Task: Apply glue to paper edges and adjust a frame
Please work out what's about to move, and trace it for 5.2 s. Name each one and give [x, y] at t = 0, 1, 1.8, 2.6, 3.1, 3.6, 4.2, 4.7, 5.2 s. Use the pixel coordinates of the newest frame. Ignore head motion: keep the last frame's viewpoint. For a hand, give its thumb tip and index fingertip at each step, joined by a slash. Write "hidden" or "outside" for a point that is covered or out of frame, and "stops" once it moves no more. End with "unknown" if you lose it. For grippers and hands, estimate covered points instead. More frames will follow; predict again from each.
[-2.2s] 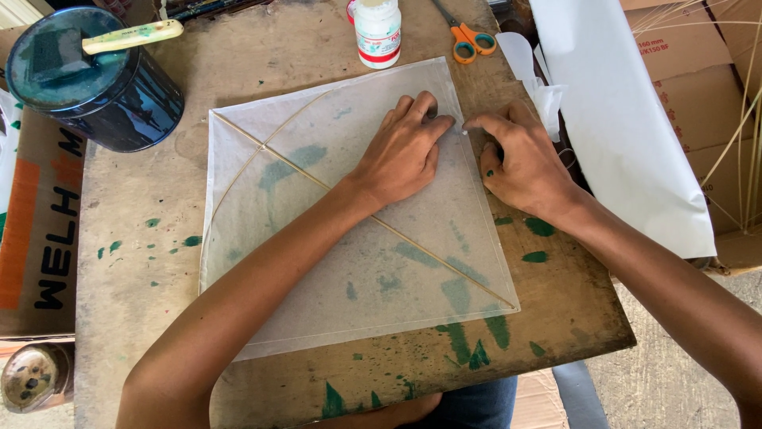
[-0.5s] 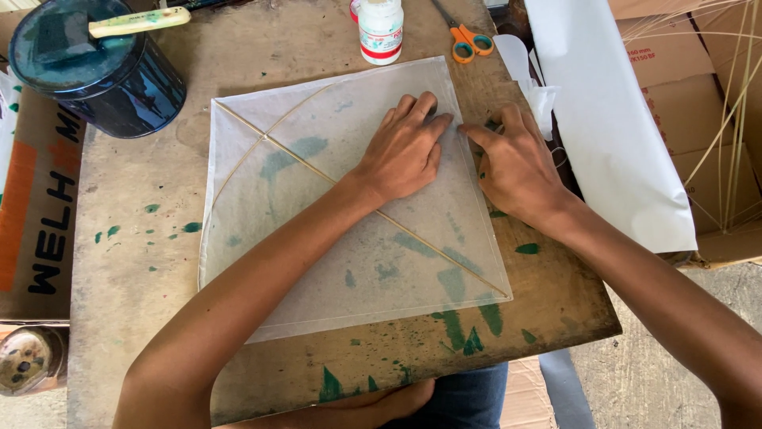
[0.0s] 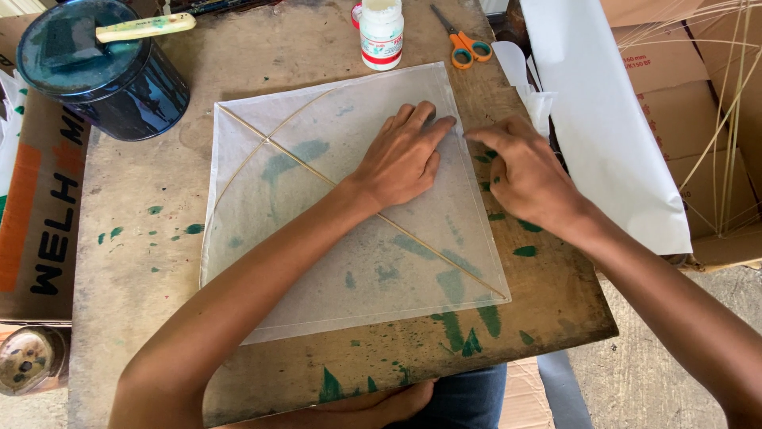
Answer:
white glue jar with red-striped label: [381, 35] [387, 38] [401, 38] [418, 69] [383, 25] [376, 32] stops
left hand: [428, 149]/[452, 126] [414, 74]/[358, 33] [399, 67]/[388, 19] [417, 105]/[406, 48] [403, 62]/[368, 25] [394, 62]/[360, 37] [437, 151]/[456, 136] [432, 157]/[458, 143] [433, 157]/[458, 141]
right hand: [502, 163]/[466, 138] [446, 90]/[452, 40] [395, 73]/[406, 27] [413, 112]/[426, 83] [458, 92]/[476, 23] [472, 132]/[471, 85] [500, 166]/[479, 145] [500, 164]/[479, 144] [500, 159]/[479, 139]

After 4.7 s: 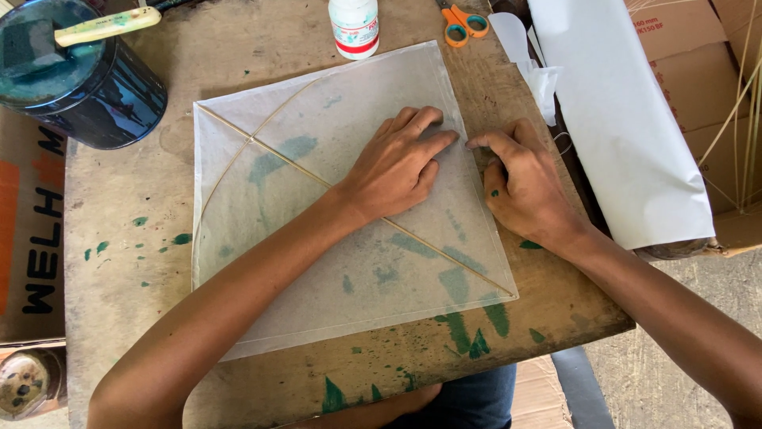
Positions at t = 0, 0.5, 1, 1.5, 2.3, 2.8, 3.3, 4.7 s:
left hand: [425, 158]/[451, 142] [426, 159]/[451, 140] [426, 157]/[450, 142] [432, 157]/[451, 133] [427, 163]/[452, 139] [428, 164]/[453, 140] [435, 185]/[461, 161] [413, 126]/[398, 95]
right hand: [496, 162]/[473, 142] [495, 157]/[473, 137] [494, 162]/[469, 149] [512, 195]/[473, 174] [499, 183]/[473, 166] [498, 162]/[471, 136] [514, 193]/[475, 171] [507, 135]/[488, 98]

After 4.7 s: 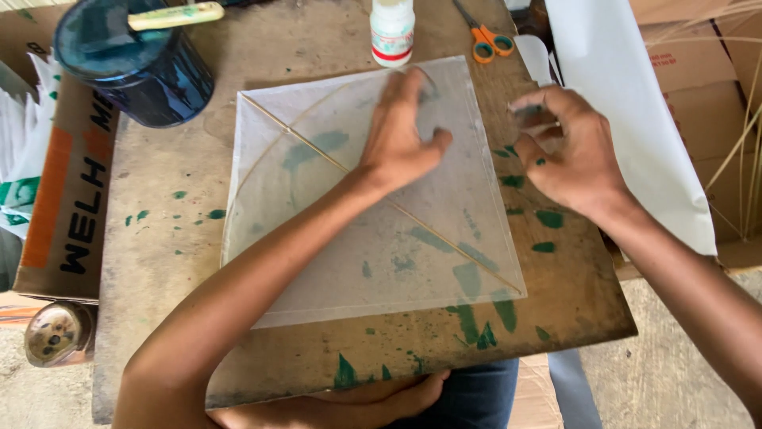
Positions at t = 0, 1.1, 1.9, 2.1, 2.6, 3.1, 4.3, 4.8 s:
white glue jar with red-striped label: [392, 32] [394, 36] [407, 34] [390, 22] [373, 24] [382, 39] stops
left hand: [440, 131]/[428, 101] [400, 70]/[382, 23] [413, 75]/[391, 18] [402, 59]/[372, 20] [388, 62]/[354, 25] [458, 184]/[479, 175] [463, 193]/[491, 176] [466, 194]/[496, 175]
right hand: [528, 145]/[512, 110] [397, 73]/[397, 38] [415, 72]/[418, 19] [440, 68]/outside [459, 95]/[470, 30] [530, 174]/[507, 159] [532, 196]/[509, 175] [531, 202]/[507, 179]

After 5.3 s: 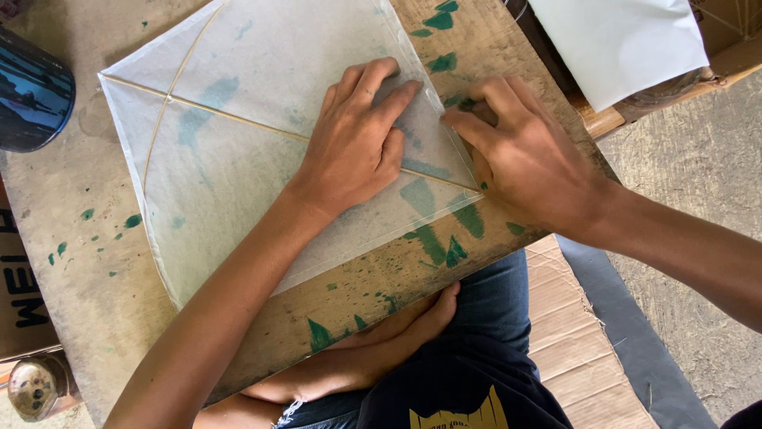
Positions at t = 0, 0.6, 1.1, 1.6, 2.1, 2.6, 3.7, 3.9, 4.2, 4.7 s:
white glue jar with red-striped label: outside outside outside outside outside outside outside [252, 18] [248, 15] outside
left hand: [390, 123]/[414, 86] [390, 125]/[409, 89] [386, 125]/[402, 82] [384, 130]/[414, 96] [385, 125]/[415, 101] [282, 2]/outside [275, 24]/outside [282, 54]/outside [280, 48]/outside [265, 22]/outside
right hand: [488, 145]/[446, 119] [478, 130]/[434, 101] [473, 115]/[421, 78] [500, 146]/[440, 112] [515, 158]/[463, 137] [391, 35]/outside [265, 50]/outside [267, 70]/[260, 41] [263, 68]/[289, 64] [241, 34]/outside

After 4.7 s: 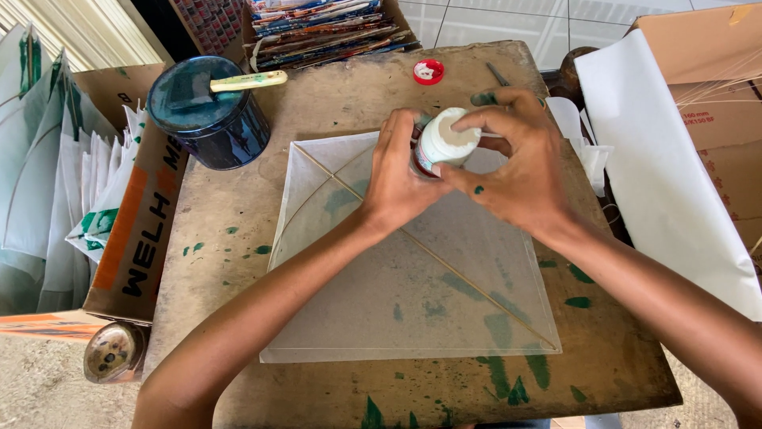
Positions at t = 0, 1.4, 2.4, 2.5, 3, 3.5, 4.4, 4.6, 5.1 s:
white glue jar with red-striped label: [444, 142] [420, 136] [420, 136] [420, 136] [420, 136] hidden hidden hidden hidden
left hand: [454, 165]/[426, 134] [487, 250]/[506, 233] [490, 255]/[519, 247] [488, 256]/[517, 246] [490, 257]/[520, 245] [488, 259]/[518, 250] [489, 261]/[518, 251] [490, 263]/[516, 249] [498, 272]/[520, 250]
right hand: [443, 170]/[453, 126] [519, 205]/[523, 167] [560, 277]/[536, 254] [561, 279]/[537, 252] [556, 282]/[536, 256] [550, 281]/[539, 263] [552, 284]/[534, 258] [556, 283]/[533, 263] [567, 295]/[544, 278]

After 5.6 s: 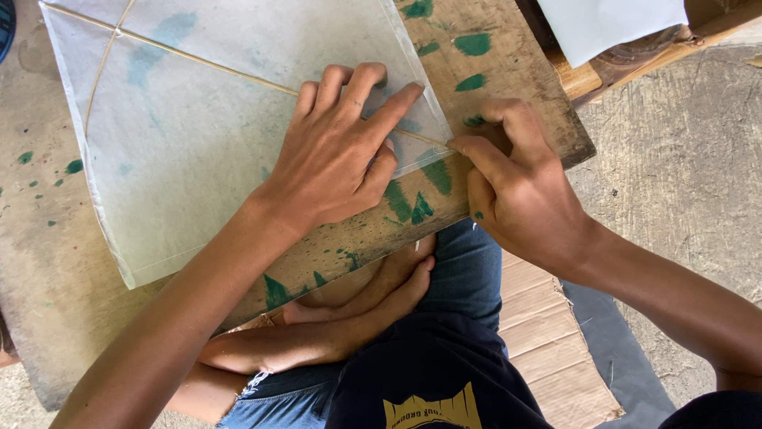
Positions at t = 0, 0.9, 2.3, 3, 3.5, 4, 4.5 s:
right hand: [487, 154]/[458, 144] [494, 144]/[471, 139] [462, 125]/[426, 92] [474, 135]/[435, 120] [497, 159]/[454, 146] [507, 162]/[465, 137] [499, 158]/[465, 144]

